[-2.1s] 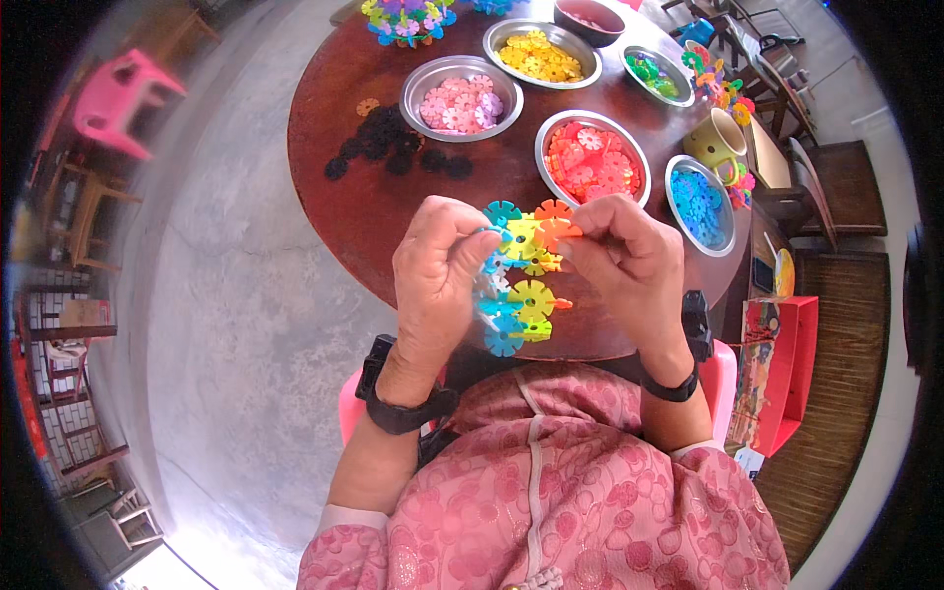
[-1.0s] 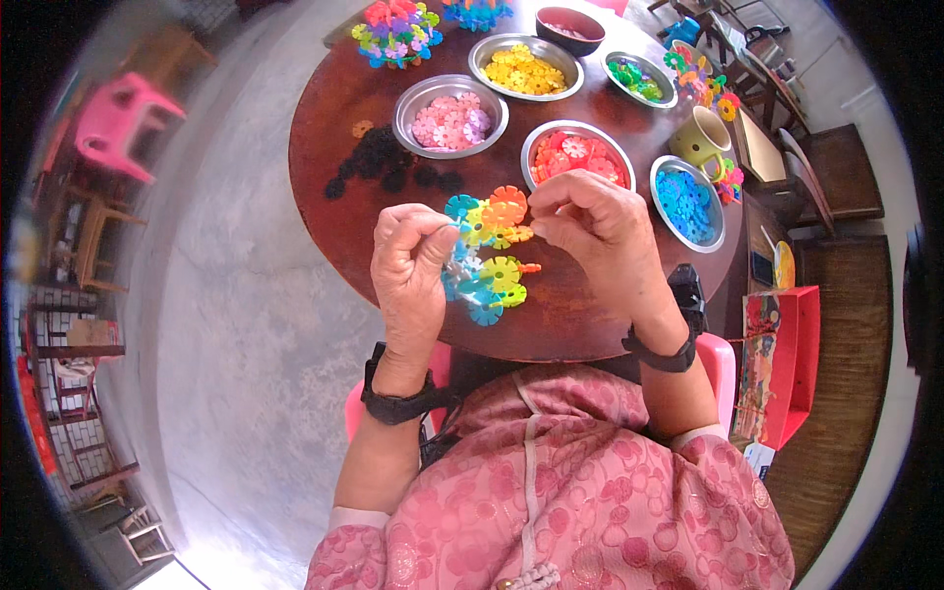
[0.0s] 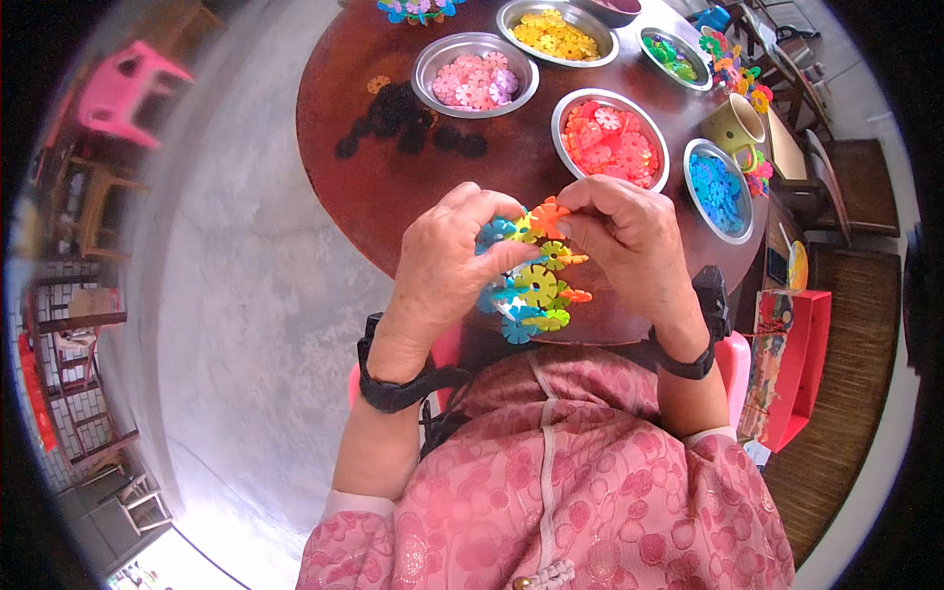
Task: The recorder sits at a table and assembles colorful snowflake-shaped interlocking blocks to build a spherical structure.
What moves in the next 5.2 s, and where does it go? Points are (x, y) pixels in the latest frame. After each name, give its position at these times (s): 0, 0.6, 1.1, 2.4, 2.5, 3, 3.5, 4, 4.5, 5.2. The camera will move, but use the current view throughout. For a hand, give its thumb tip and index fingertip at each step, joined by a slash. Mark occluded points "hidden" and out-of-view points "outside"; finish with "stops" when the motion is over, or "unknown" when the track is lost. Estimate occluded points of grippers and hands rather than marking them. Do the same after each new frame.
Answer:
partly built snowflake block ball: (528, 274) (540, 267) (550, 279) (540, 228) (538, 231) (535, 236) stops
left hand: (532, 248)/(513, 213) (510, 243)/(497, 226) (536, 246)/(527, 234) (483, 222)/(469, 200) (475, 212)/(464, 194) (445, 201)/(444, 211) (477, 279)/(463, 263) (466, 244)/(456, 231) stops
right hand: (565, 218)/(570, 206) (580, 225)/(585, 215) (597, 247)/(604, 237) (649, 125)/(647, 111) (646, 126)/(644, 114) (675, 140)/(672, 133) (640, 142)/(647, 139) (667, 151)/(661, 144) (639, 152)/(642, 148) (643, 148)/(643, 148)

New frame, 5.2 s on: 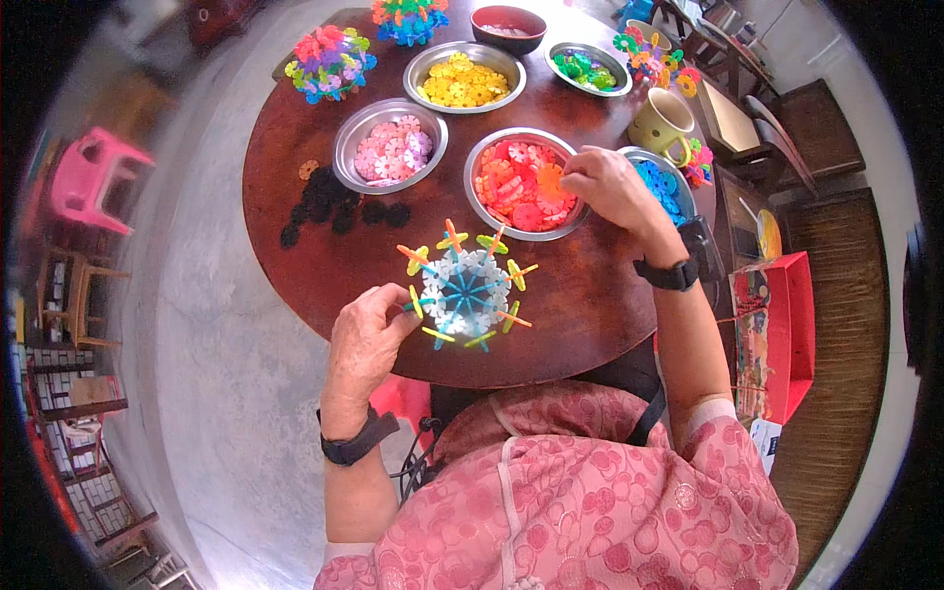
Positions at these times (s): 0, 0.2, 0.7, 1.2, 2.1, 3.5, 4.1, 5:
partly built snowflake block ball: (465, 291) (466, 290) (467, 289) (462, 291) (465, 291) (473, 318) (438, 285) (457, 279)
orange snowflake piece: (553, 181) (552, 186) (552, 182) (552, 178) (490, 264) (493, 286) hidden hidden
left hand: (413, 312)/(405, 299) (417, 313)/(406, 298) (422, 312)/(408, 295) (421, 313)/(407, 301) (428, 278)/(414, 274) (450, 295)/(436, 293) (386, 270)/(382, 268) (405, 273)/(398, 270)
right hand: (564, 175)/(567, 174) (566, 174)/(576, 173) (503, 169)/(509, 152) (561, 171)/(568, 174) (506, 265)/(506, 255) (497, 291)/(499, 279) (567, 188)/(570, 177) (534, 219)/(526, 224)

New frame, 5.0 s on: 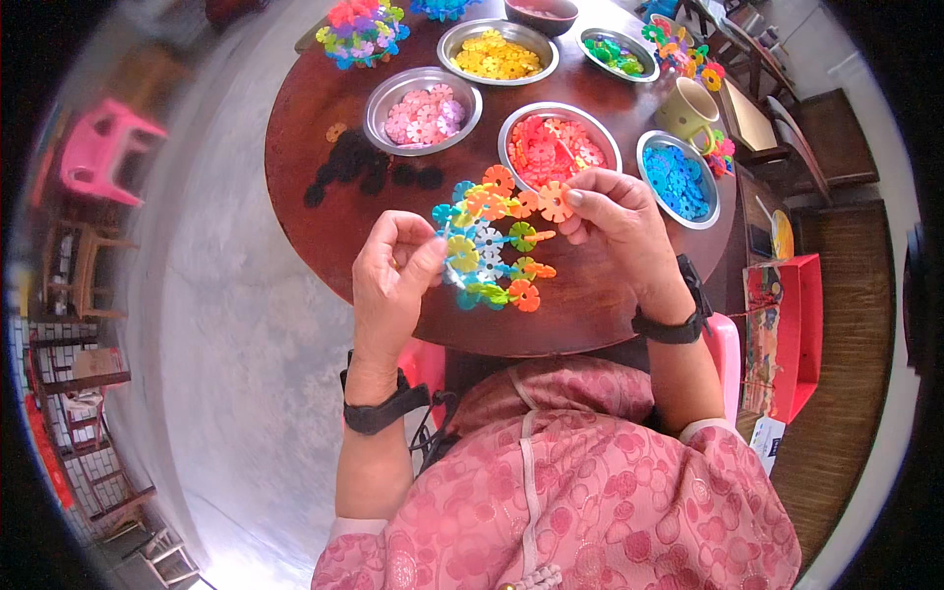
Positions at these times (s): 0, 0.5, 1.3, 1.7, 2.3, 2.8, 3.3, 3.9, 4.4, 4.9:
partly built snowflake block ball: (490, 242) (500, 239) (500, 268) (504, 289) (506, 291) (480, 261) (474, 228) stops
orange snowflake piece: (555, 202) (526, 229) (524, 231) (530, 245) (524, 248) hidden hidden hidden hidden hidden
left hand: (437, 233)/(429, 230) (454, 244)/(446, 238) (467, 248)/(458, 240) (477, 259)/(468, 247) (480, 257)/(469, 254) (434, 242)/(426, 240) (415, 226)/(414, 219) (454, 255)/(433, 240) (439, 240)/(430, 231) (440, 239)/(430, 231)
right hand: (570, 187)/(560, 192) (538, 229)/(538, 223) (537, 231)/(537, 218) (540, 248)/(543, 236) (533, 252)/(536, 243) (574, 183)/(576, 169) (593, 165)/(591, 159) (590, 162)/(586, 148) (589, 157)/(588, 147) (592, 159)/(594, 144)

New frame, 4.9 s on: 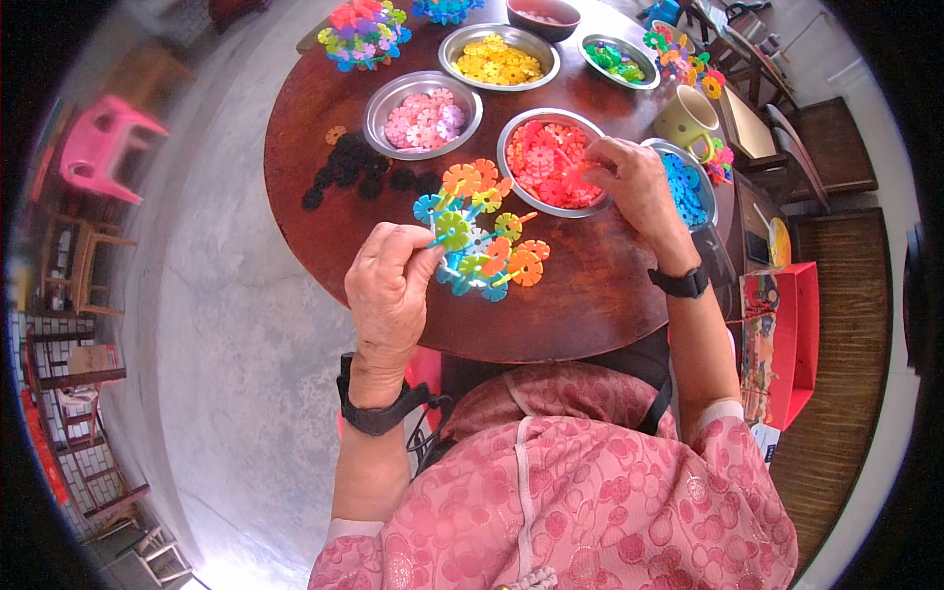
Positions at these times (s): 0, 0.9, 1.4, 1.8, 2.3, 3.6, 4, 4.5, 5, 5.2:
partly built snowflake block ball: (476, 232) (475, 237) (476, 242) (487, 273) (494, 290) (492, 248) (475, 216) (407, 237) (425, 213) (463, 226)
light orange snowflake piece: hidden (580, 164) (561, 185) stops
orange snowflake piece: hidden hidden (569, 157) (515, 230) (518, 244) hidden hidden hidden hidden hidden
left hand: (438, 245)/(428, 236) (433, 246)/(423, 240) (441, 240)/(430, 237) (455, 253)/(446, 245) (464, 254)/(452, 249) (494, 291)/(437, 179) (472, 268)/(417, 181) (319, 283)/(352, 216) (367, 215)/(399, 189) (424, 224)/(423, 199)
right hand: (591, 166)/(594, 151) (594, 149)/(585, 146) (581, 166)/(579, 158) (531, 233)/(532, 220) (528, 250)/(529, 238) (516, 183)/(524, 177) (504, 157)/(507, 116) (601, 245)/(604, 193) (585, 240)/(584, 197) (584, 226)/(583, 191)

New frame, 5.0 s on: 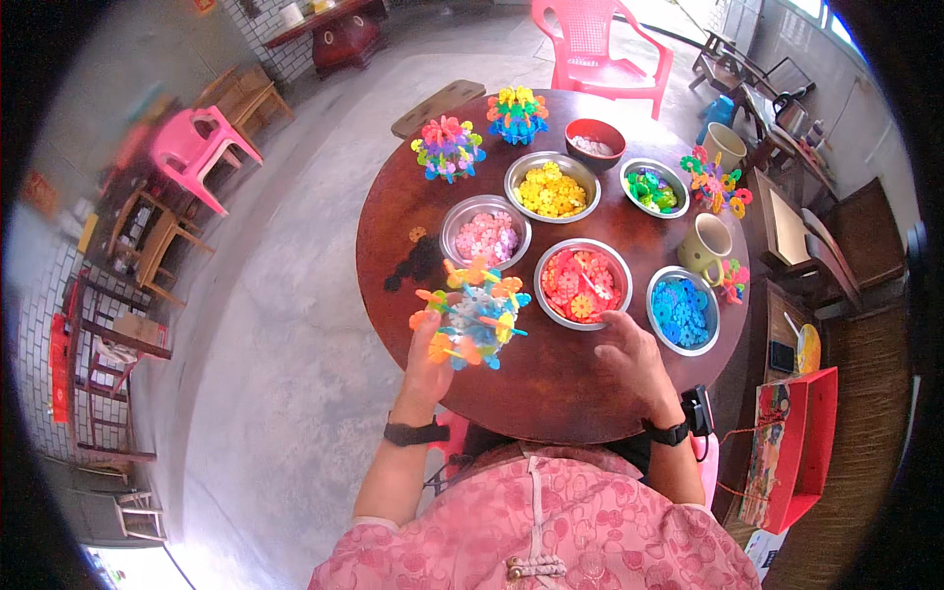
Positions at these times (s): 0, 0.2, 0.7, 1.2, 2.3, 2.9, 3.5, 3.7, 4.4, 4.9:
partly built snowflake block ball: (474, 314) (501, 328) (512, 334) (519, 331) (545, 340) (547, 347) (544, 353) (542, 353) (549, 353) (550, 353)
metal bowl of red and orange pieces: (583, 283) (582, 280) (612, 247) stops
left hand: (430, 309)/(457, 292) (471, 322)/(475, 302) (484, 331)/(486, 320) (502, 334)/(502, 322) (510, 345)/(501, 307) (513, 348)/(502, 327) (511, 347)/(506, 347) (507, 346)/(502, 347) (513, 350)/(507, 350) (522, 363)/(514, 361)
right hand: (598, 350)/(603, 314) (600, 338)/(604, 307) (605, 312)/(619, 272) (562, 360)/(574, 298) (576, 386)/(595, 322) (571, 372)/(590, 328) (588, 361)/(592, 318) (587, 365)/(594, 320) (594, 377)/(606, 321) (584, 376)/(591, 330)

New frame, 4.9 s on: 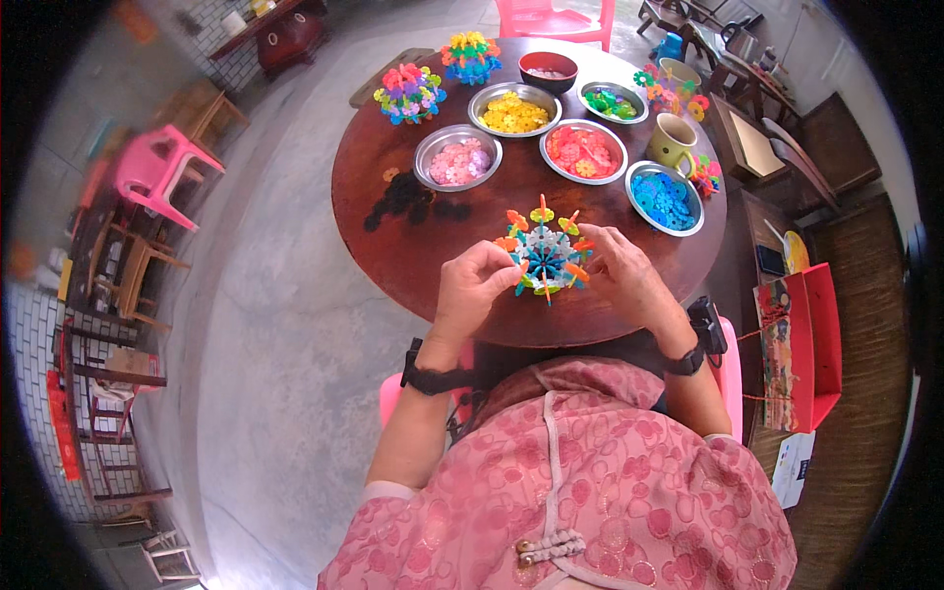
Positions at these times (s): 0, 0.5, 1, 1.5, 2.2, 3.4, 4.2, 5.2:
partly built snowflake block ball: (544, 254) (545, 256) (545, 258) (552, 261) (540, 246) (487, 257) (501, 246) (501, 243)
metal bowl of green pieces: (612, 102) (612, 102) (611, 102) (618, 105) (569, 102) (582, 213) (585, 226) (585, 226)
left hand: (519, 266)/(510, 266) (494, 254)/(491, 258) (483, 263)/(467, 236) (523, 285)/(516, 261) (520, 270)/(508, 258) (450, 248)/(441, 245) (458, 243)/(448, 241) (492, 263)/(485, 256)
right hand: (584, 272)/(581, 223) (641, 219)/(632, 178) (626, 101)/(622, 95) (603, 114)/(605, 117) (581, 121)/(584, 124) (597, 251)/(596, 247) (616, 212)/(617, 208) (594, 212)/(597, 206)

